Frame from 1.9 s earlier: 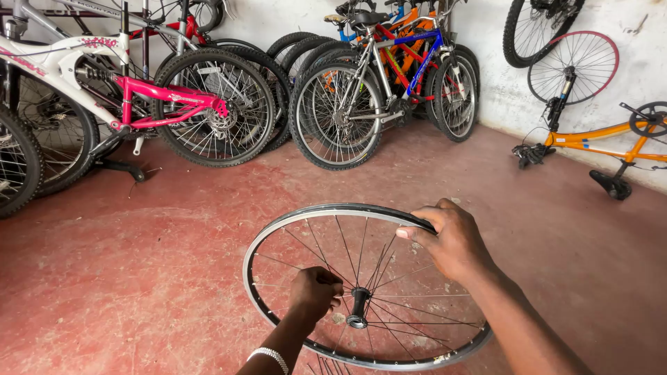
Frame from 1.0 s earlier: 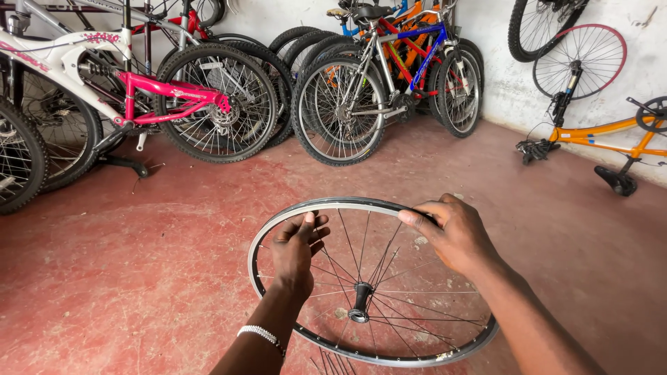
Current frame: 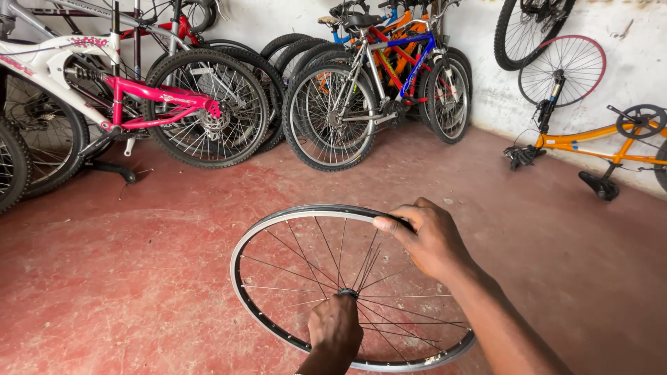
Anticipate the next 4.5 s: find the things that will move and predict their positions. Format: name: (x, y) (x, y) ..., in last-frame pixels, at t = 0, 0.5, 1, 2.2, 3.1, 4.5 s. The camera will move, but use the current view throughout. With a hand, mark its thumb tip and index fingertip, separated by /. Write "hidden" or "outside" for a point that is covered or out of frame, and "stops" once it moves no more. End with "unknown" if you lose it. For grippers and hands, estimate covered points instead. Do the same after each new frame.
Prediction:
tireless spoked bicycle wheel with silver and black rim: (349, 295) (344, 300) (346, 297) (354, 305) (362, 304) (358, 295)
left hand: (347, 310)/(348, 306) (344, 309)/(343, 319) (364, 258)/(366, 256) (374, 242)/(379, 241) (390, 246)/(394, 249) (348, 239)/(356, 243)
right hand: (379, 226)/(389, 224) (360, 234)/(371, 231) (375, 223)/(379, 222) (371, 226)/(380, 231) (382, 226)/(403, 245) (394, 267)/(404, 253)

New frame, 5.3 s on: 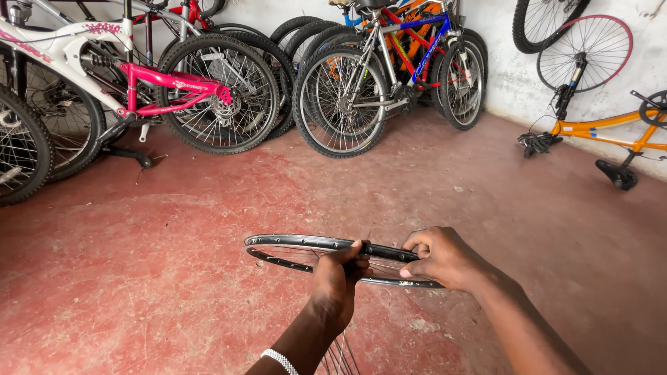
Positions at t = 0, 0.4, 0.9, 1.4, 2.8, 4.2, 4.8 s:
left hand: (354, 246)/(363, 245) (354, 246)/(363, 246) (350, 250)/(365, 241) (359, 254)/(361, 253) (359, 249)/(365, 247) (359, 247)/(363, 245) (353, 225)/(360, 215)
right hand: (411, 276)/(406, 261) (410, 278)/(405, 258) (411, 278)/(404, 257) (408, 276)/(408, 260) (408, 277)/(407, 260) (429, 280)/(437, 278) (420, 234)/(425, 231)

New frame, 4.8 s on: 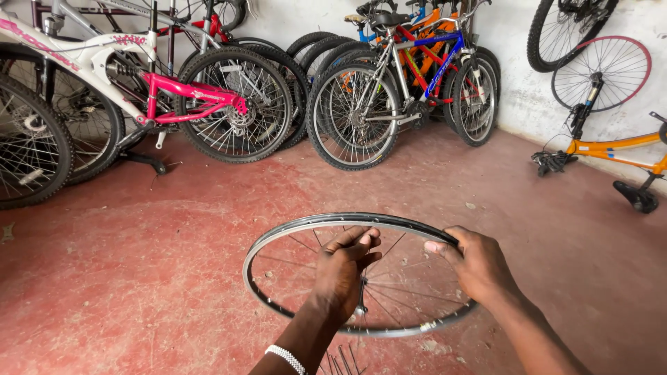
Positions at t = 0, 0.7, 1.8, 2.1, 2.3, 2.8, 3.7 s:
tireless spoked bicycle wheel with silver and black rim: (362, 281) (368, 294) (376, 294) (365, 277) (367, 261) (368, 258) (377, 306)
left hand: (367, 239)/(374, 229) (331, 237)/(333, 233) (334, 219)/(349, 220) (346, 232)/(354, 228) (348, 238)/(361, 230) (345, 240)/(355, 229) (265, 216)/(262, 237)
right hand: (434, 250)/(438, 247) (439, 245)/(442, 239) (469, 256)/(469, 249) (462, 266)/(464, 258) (464, 270)/(464, 260) (463, 272)/(463, 260) (475, 245)/(501, 263)

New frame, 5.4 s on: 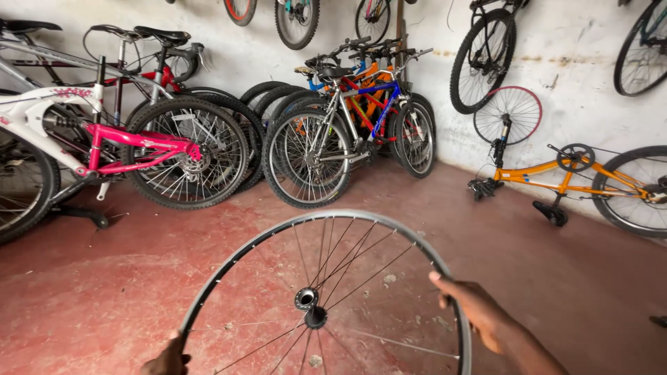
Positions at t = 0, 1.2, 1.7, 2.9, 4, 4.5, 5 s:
tireless spoked bicycle wheel with silver and black rim: (316, 312) (317, 310) (319, 313) (328, 323) (328, 327) stops
left hand: (176, 332)/(184, 356) (164, 282)/(180, 321) (167, 273)/(185, 315) (180, 303)/(206, 321) (174, 315)/(197, 335) (179, 328)/(198, 345) (178, 323)/(206, 336)
right hand: (438, 274)/(448, 311) (447, 299)/(437, 337) (438, 314)/(433, 353) (441, 341)/(451, 362) (441, 338)/(449, 355) stops

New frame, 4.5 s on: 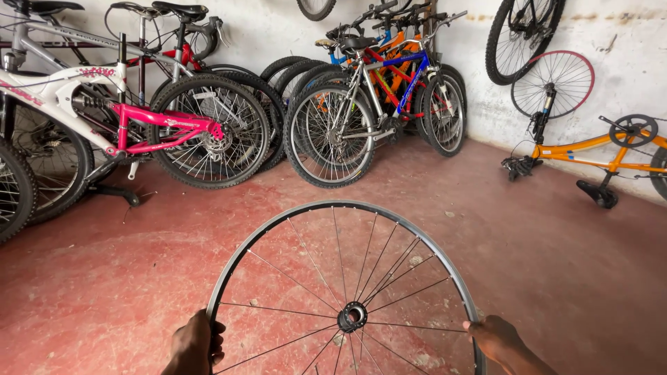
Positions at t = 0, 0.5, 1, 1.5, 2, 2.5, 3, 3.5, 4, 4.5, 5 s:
tireless spoked bicycle wheel with silver and black rim: (351, 317) (350, 317) (350, 322) (341, 312) (348, 313) (360, 339) (349, 331) (341, 342) (339, 341) (339, 354) (340, 353)
left hand: (203, 313)/(221, 330) (202, 308)/(229, 322) (201, 311)/(224, 327) (204, 286)/(221, 310) (230, 314)/(229, 313) (250, 307)/(246, 302) (330, 269)/(306, 264) (343, 304)/(345, 306) (339, 307)/(343, 306) (353, 325)/(347, 312) (332, 292)/(328, 285)
right hand: (467, 327)/(475, 344) (468, 329)/(478, 346) (469, 329)/(479, 346) (462, 307)/(467, 325) (468, 264)/(473, 274) (452, 276)/(457, 275) (439, 277)/(444, 279) (429, 278)/(435, 278) (426, 278)/(431, 277) (424, 283)/(431, 284) (420, 275)/(425, 273)

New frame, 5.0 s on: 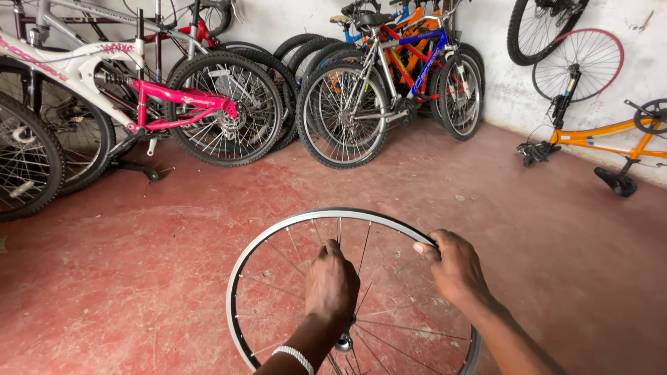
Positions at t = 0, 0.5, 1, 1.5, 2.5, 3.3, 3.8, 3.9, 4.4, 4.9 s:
left hand: (340, 263)/(337, 257) (350, 254)/(348, 256) (334, 224)/(325, 229) (336, 222)/(338, 228) (336, 229)/(340, 230) (330, 227)/(333, 228) (332, 225)/(333, 227) (328, 224)/(332, 225) (330, 224)/(324, 236) (350, 228)/(355, 230)
right hand: (426, 250)/(431, 248) (416, 245)/(424, 247) (417, 247)/(422, 243) (421, 251)/(424, 248) (421, 253)/(424, 247) (414, 250)/(419, 246) (414, 251)/(420, 246) (414, 251)/(418, 246) (409, 252)/(415, 245) (400, 241)/(411, 238)

